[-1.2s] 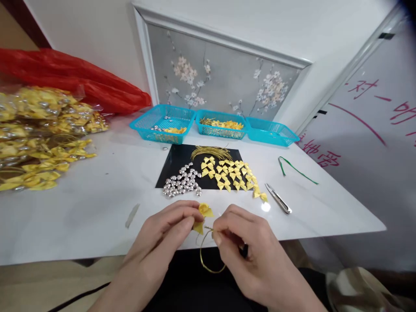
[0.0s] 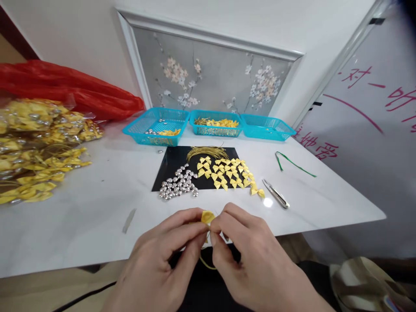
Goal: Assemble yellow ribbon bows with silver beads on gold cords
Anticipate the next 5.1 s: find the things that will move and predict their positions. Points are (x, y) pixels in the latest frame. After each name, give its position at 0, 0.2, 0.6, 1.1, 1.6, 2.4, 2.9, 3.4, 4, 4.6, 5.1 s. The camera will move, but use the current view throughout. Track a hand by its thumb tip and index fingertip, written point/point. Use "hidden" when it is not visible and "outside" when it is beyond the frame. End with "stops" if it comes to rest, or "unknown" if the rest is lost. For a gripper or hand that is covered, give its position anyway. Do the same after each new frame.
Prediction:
yellow ribbon bow with silver bead and gold cord: (207, 220) (204, 224) (204, 236) (204, 235) (202, 240) (201, 235) (196, 239) (193, 238) (194, 235) (194, 235) (192, 232)
left hand: (199, 229)/(213, 225) (194, 229)/(203, 231) (193, 241)/(203, 243) (193, 244)/(204, 240) (192, 243)/(203, 245) (190, 247)/(199, 241) unknown
right hand: (217, 235)/(210, 248) (227, 216)/(217, 225) (234, 221)/(225, 224) (215, 239)/(206, 255) (223, 226)/(217, 227) (213, 240)/(204, 256) (214, 240)/(205, 254) (213, 235)/(205, 251) (211, 234)/(201, 247) (208, 248)/(199, 240) (200, 243)/(198, 265)

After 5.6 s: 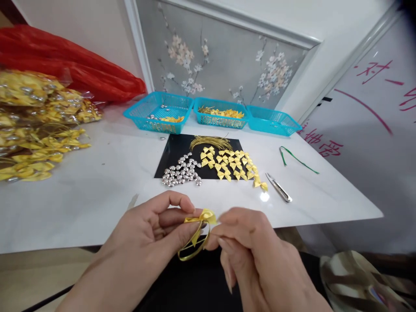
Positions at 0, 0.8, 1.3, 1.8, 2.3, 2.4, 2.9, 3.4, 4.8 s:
yellow ribbon bow with silver bead and gold cord: (202, 222) (204, 223) (205, 222) (205, 222) (205, 223) (205, 223) (205, 227) (205, 230) (206, 226)
left hand: (202, 215)/(195, 215) (200, 219)/(197, 206) (200, 222)/(196, 204) (200, 221)/(198, 203) (203, 225)/(205, 209) (205, 225)/(206, 211) (209, 227)/(209, 224) (214, 226)/(212, 226) (208, 223)/(201, 216)
right hand: (234, 236)/(211, 229) (234, 231)/(213, 230) (235, 231)/(217, 232) (234, 229)/(215, 231) (228, 218)/(214, 228) (229, 218)/(215, 231) (226, 220)/(212, 233) (221, 219)/(211, 231) (215, 222)/(209, 231)

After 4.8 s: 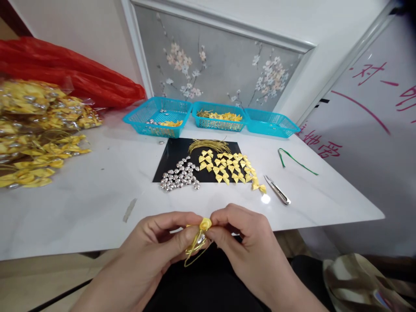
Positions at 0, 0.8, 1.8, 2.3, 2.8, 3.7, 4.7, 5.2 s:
yellow ribbon bow with silver bead and gold cord: (202, 231) (196, 227) (182, 218) (178, 208) (182, 212) (189, 213) (172, 202) (158, 191)
left hand: (204, 228)/(197, 221) (197, 222)/(190, 214) (180, 216)/(182, 213) (169, 210)/(172, 208) (170, 212)/(172, 209) (182, 219)/(185, 213) (158, 208)/(154, 210) (146, 199)/(149, 199)
right hand: (211, 227)/(206, 236) (219, 216)/(209, 205) (192, 262)/(161, 290) unknown

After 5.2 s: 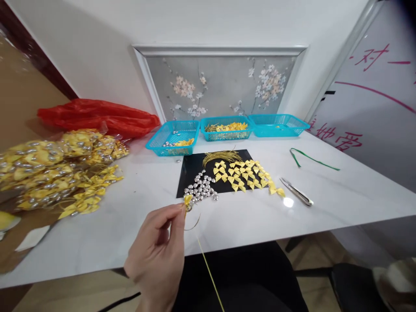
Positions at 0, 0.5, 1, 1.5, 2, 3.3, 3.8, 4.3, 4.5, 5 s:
yellow ribbon bow with silver bead and gold cord: (188, 203) (205, 223) (220, 238) (219, 235) (224, 234) (225, 235) (225, 235) (221, 230) stops
left hand: (180, 211)/(183, 210) (198, 218)/(193, 212) (207, 230)/(204, 219) (211, 241)/(203, 220) (214, 239)/(220, 235) (208, 243)/(222, 240) (218, 236)/(222, 245) (210, 242)/(213, 245) (206, 241)/(210, 242) (211, 237)/(206, 236)

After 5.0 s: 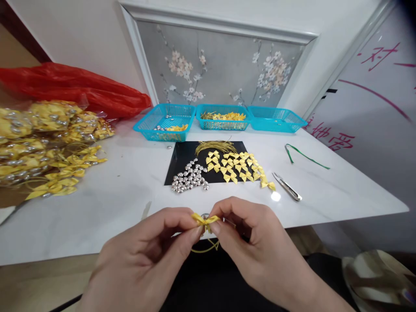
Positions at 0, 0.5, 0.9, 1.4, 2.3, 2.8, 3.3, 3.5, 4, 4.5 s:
yellow ribbon bow with silver bead and gold cord: (205, 223) (201, 216) (198, 214) (201, 214) (203, 213) (203, 215) (202, 218) (204, 220) (208, 226) (204, 228)
left hand: (195, 229)/(190, 227) (200, 219)/(189, 221) (198, 215)/(189, 219) (201, 210)/(190, 215) (202, 215)/(189, 214) (203, 216)/(191, 213) (200, 221)/(191, 216) (202, 225)/(193, 219) (208, 231)/(193, 232) (206, 233)/(191, 234)
right hand: (212, 225)/(209, 234) (244, 220)/(224, 211) (221, 223)/(204, 234) (224, 220)/(208, 228) (222, 220)/(208, 228) (224, 218)/(208, 224) (217, 220)/(204, 229) (213, 223)/(209, 235) (216, 227)/(211, 239) (215, 227)/(205, 241)

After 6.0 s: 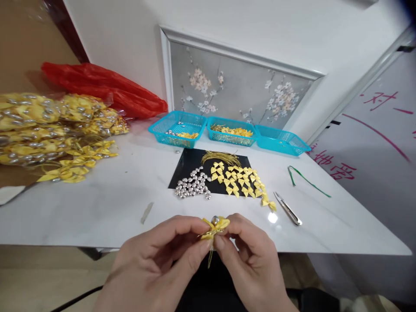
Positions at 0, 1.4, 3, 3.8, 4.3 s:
left hand: (214, 240)/(203, 229) (198, 235)/(206, 237) (196, 231)/(206, 237) (199, 228)/(206, 226) (206, 226)/(203, 234)
right hand: (217, 236)/(212, 245) (224, 231)/(214, 233) (276, 260)/(267, 249) (219, 223)/(225, 243) (217, 223)/(220, 242)

